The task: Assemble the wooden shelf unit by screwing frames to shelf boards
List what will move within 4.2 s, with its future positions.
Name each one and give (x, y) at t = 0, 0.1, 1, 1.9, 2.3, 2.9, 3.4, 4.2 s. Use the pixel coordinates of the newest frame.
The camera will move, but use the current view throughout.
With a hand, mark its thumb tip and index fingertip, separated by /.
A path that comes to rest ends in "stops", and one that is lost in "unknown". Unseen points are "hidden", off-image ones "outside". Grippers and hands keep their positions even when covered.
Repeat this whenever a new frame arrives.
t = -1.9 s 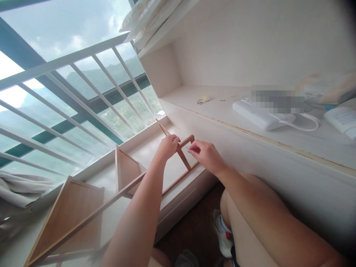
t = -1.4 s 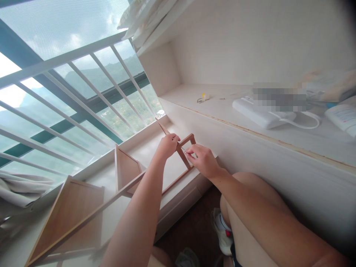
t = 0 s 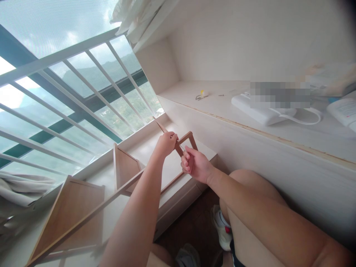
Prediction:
right hand: (185, 147)/(189, 158) (185, 147)/(188, 159) (182, 154)/(189, 156) (182, 152)/(185, 163) (183, 151)/(186, 160) (181, 149)/(182, 156) stops

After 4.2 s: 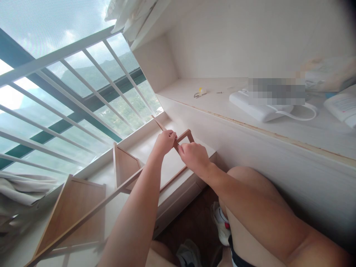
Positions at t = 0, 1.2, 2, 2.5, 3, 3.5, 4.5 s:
right hand: (179, 147)/(183, 153) (181, 148)/(182, 155) (181, 146)/(182, 151) (180, 145)/(181, 154) (181, 145)/(178, 151) (183, 146)/(178, 146) (180, 153)/(177, 153)

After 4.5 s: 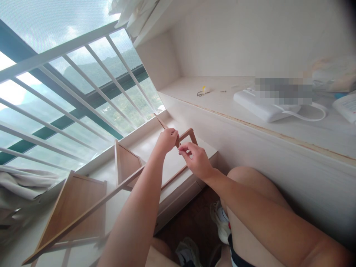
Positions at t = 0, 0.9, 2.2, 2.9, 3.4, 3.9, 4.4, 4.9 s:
right hand: (182, 152)/(179, 152) (184, 152)/(180, 152) (183, 151)/(180, 150) (184, 151)/(180, 151) (184, 151)/(180, 150) (184, 148)/(183, 149) (187, 147)/(186, 147) (190, 145)/(189, 145)

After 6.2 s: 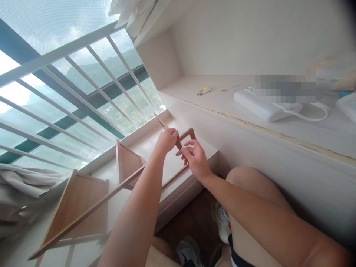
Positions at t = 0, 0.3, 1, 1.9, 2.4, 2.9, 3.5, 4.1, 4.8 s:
right hand: (184, 149)/(186, 147) (183, 148)/(186, 150) (184, 148)/(184, 154) (183, 148)/(189, 156) stops

